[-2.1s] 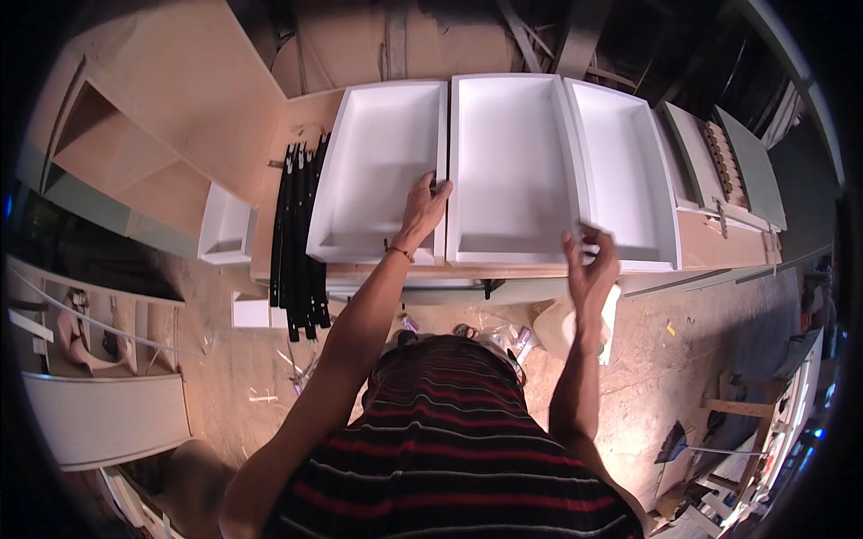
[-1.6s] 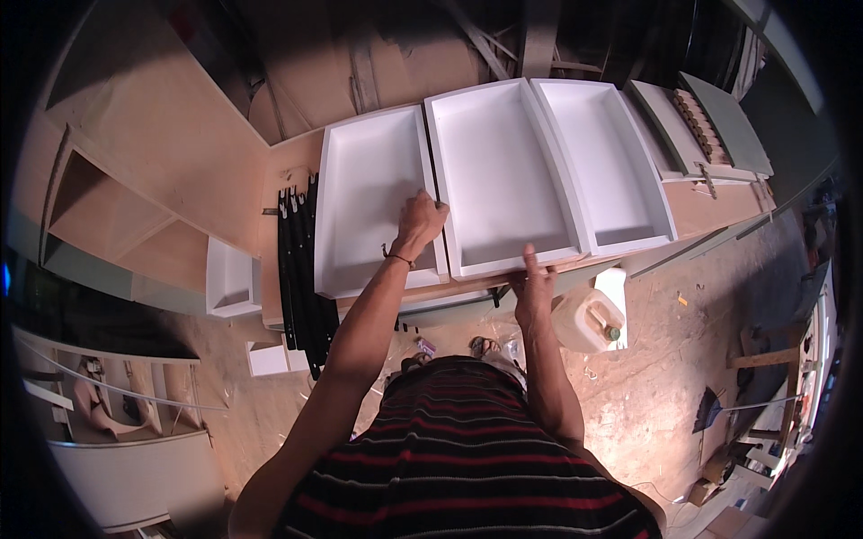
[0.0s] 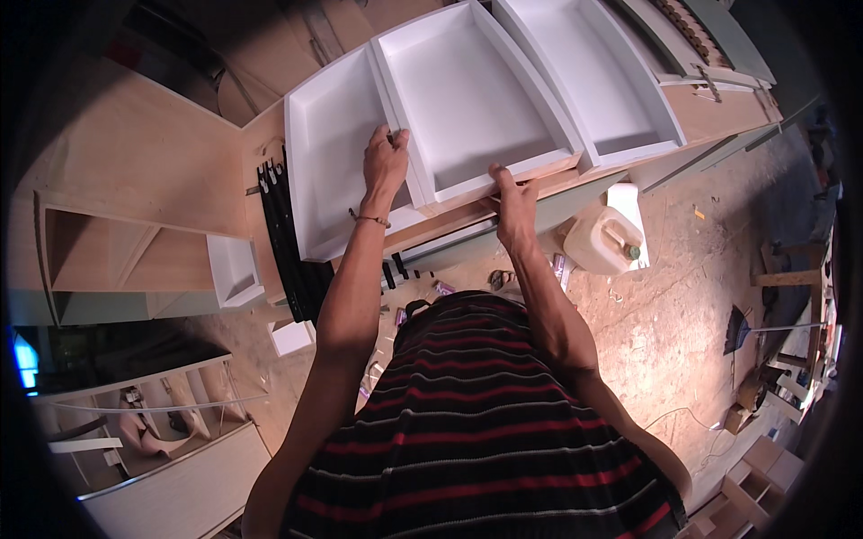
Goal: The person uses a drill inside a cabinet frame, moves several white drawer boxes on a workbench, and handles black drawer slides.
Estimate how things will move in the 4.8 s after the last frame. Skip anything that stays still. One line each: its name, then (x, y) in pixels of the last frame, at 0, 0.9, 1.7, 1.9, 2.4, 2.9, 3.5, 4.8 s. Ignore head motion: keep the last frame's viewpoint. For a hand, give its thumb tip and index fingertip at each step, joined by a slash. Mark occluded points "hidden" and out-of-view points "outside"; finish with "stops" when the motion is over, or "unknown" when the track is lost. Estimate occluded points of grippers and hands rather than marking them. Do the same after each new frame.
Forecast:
bunch of black drawer slides: (286, 243) (286, 243) (286, 243) (286, 243) (290, 255) (277, 253) (265, 218) (274, 233)
left hand: (404, 131)/(390, 133) (408, 130)/(393, 134) (406, 262)/(386, 229) (317, 317)/(294, 302) (301, 308)/(319, 292) (288, 291)/(297, 278) (278, 237)/(276, 240) (368, 375)/(367, 371)
right hand: (494, 166)/(509, 166) (497, 169)/(510, 170) (529, 168)/(533, 166) (527, 215)/(534, 215) (333, 302)/(340, 285) (314, 294)/(316, 275) (295, 261)/(301, 249) (522, 423)/(526, 415)

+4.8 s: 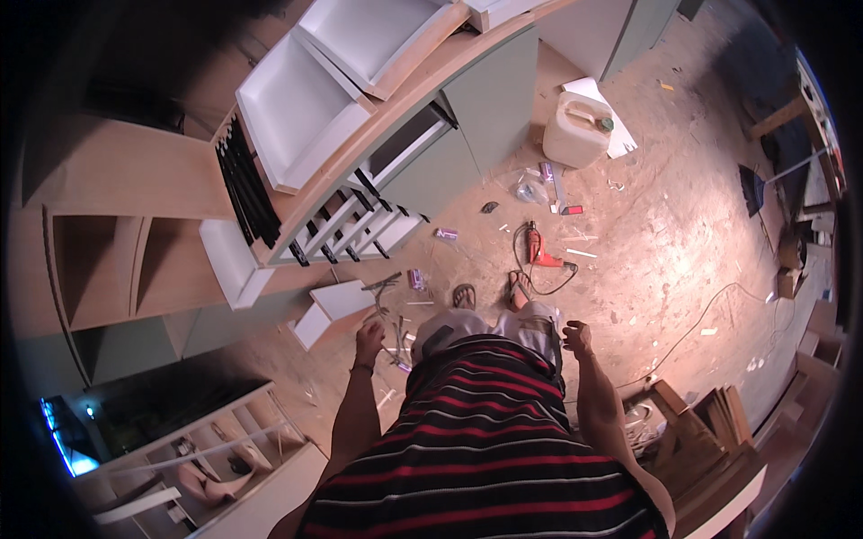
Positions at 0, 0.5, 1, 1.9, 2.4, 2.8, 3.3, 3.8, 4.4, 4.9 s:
try square with red handle: (562, 199) (562, 199) (562, 199) (562, 199) (562, 199) (550, 197) (551, 243) (612, 317) (607, 243) (516, 111)
left hand: (384, 325)/(384, 323) (434, 304)/(431, 296) (424, 248)/(420, 233) unknown
right hand: (564, 329)/(566, 322) (555, 359)/(556, 356) (566, 343)/(568, 341) (562, 318)/(561, 322) (557, 230)/(561, 230) (558, 215)/(557, 209) (546, 268)/(549, 263) (608, 317)/(610, 325) (592, 258)/(591, 251) (502, 145)/(493, 136)

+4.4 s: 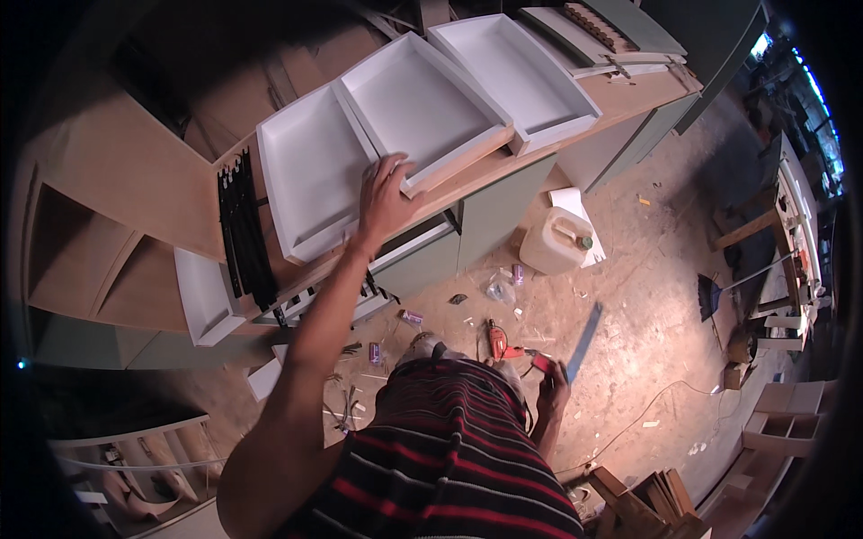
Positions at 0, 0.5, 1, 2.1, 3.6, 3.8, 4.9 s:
white drawer box: (423, 110) (418, 105) (441, 125) (446, 148) (431, 139) (436, 135) (439, 131)
try square with red handle: (573, 357) (529, 246) (444, 237) (442, 265) (525, 84) (530, 77) (519, 83)
left hand: (424, 194)/(417, 173) (423, 183)/(417, 169) (458, 218)/(450, 202) (444, 246)/(453, 231) (453, 260)/(451, 230) (459, 267)/(449, 229) (444, 207)/(440, 204)
right hand: (558, 367)/(556, 361) (510, 275)/(501, 261) (446, 240)/(444, 234) (431, 257)/(456, 243) (548, 88)/(544, 88) (540, 89)/(538, 93) (508, 159)/(529, 122)

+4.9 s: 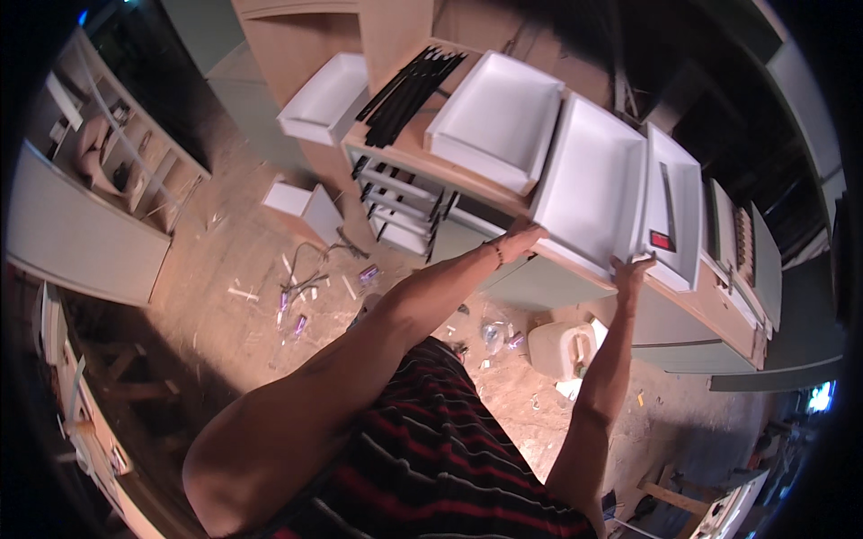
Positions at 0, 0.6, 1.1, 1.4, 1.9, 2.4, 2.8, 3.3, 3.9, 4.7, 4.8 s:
white drawer box: (593, 186) (579, 221) (428, 337) (388, 349) (272, 310) (265, 249) (295, 228) (350, 177) (376, 158) (578, 117) (576, 118)
white drawer box: (496, 119) (496, 119) (496, 119) (496, 119) (496, 119) (510, 120) (526, 115) (575, 110) (590, 100) stops
tan square scraper card: hidden hidden hidden hidden hidden hidden (460, 165) (460, 165) (459, 162) (688, 202) (662, 203)
left hand: (548, 227)/(545, 224) (490, 295)/(494, 261) (308, 344)/(340, 312) (261, 320)/(300, 258) (227, 269)/(245, 237) (219, 256)/(220, 214) (229, 256)/(210, 207) (279, 183)/(266, 122) (307, 154)/(299, 94) (498, 93)/(508, 53) (524, 97)/(529, 61)
right hand: (612, 251)/(648, 246) (587, 319)/(613, 308) (446, 404)/(450, 397) (382, 399)/(380, 388) (346, 329)/(342, 333) (531, 159)/(551, 165) (566, 163)/(579, 158) (608, 147)/(617, 149) (460, 168)/(485, 136) (684, 205)/(683, 206) (686, 217)/(690, 224)

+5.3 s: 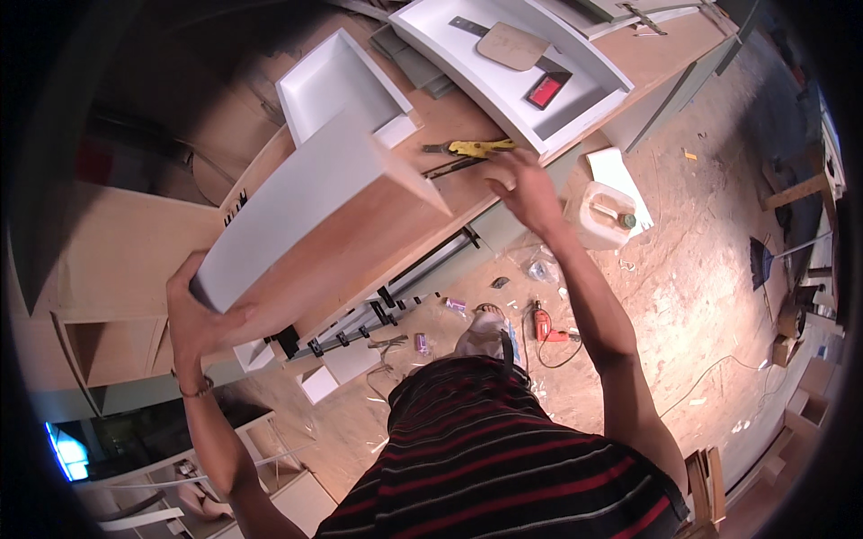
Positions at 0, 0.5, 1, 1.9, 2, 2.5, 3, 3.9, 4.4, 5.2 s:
white drawer box: (321, 232) (298, 294) (337, 354) (340, 219) (340, 215) (362, 214) (345, 226) stops
yellow utility knife: (475, 147) (475, 135) (465, 130) (495, 122) (497, 124) (484, 133) stops
long dark metal strip: (452, 167) (364, 196) (357, 196) hidden hidden hidden hidden (258, 263) stops
left hand: (252, 313)/(226, 266) (250, 380)/(213, 338) (281, 417)/(242, 377) (281, 291)/(253, 247) (283, 285)/(256, 242) (304, 265)/(281, 231) (261, 295)/(216, 243) (410, 431)/(409, 431) (374, 383)/(376, 381) (317, 388)/(308, 383)
right hand: (492, 179)/(493, 154) (461, 156)/(456, 135) (462, 148)/(459, 128) (459, 130)/(442, 108) (461, 128)/(444, 105) (530, 195)/(538, 174) (520, 290)/(527, 276) (416, 386)/(416, 377) (334, 349)/(337, 338) (322, 344)/(322, 341)

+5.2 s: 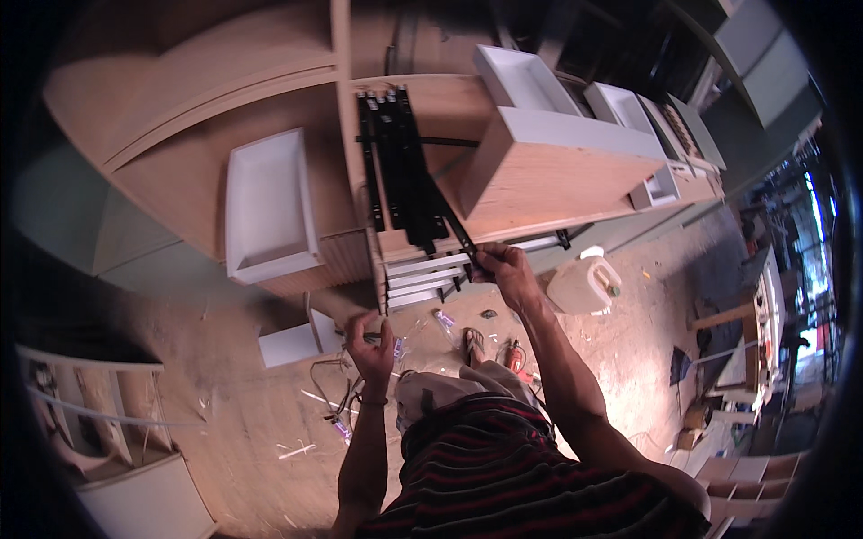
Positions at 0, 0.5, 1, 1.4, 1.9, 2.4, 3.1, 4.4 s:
single black drawer slide: (448, 216) (448, 246) (489, 142) (481, 165) (458, 174) (451, 188) (442, 188) (427, 34)
left hand: (387, 324)/(375, 314) (507, 233)/(537, 196) (587, 144)/(585, 123) (565, 155)/(565, 131) (507, 149)/(504, 125) (482, 156)/(479, 132) (477, 156)/(472, 132) (439, 364)/(434, 353)
right hand: (478, 255)/(471, 254) (614, 288)/(604, 282) (660, 164)/(657, 149) (655, 168)/(651, 146) (652, 164)/(650, 153) (654, 169)/(651, 153) (651, 166)/(650, 153) (517, 463)/(516, 469)

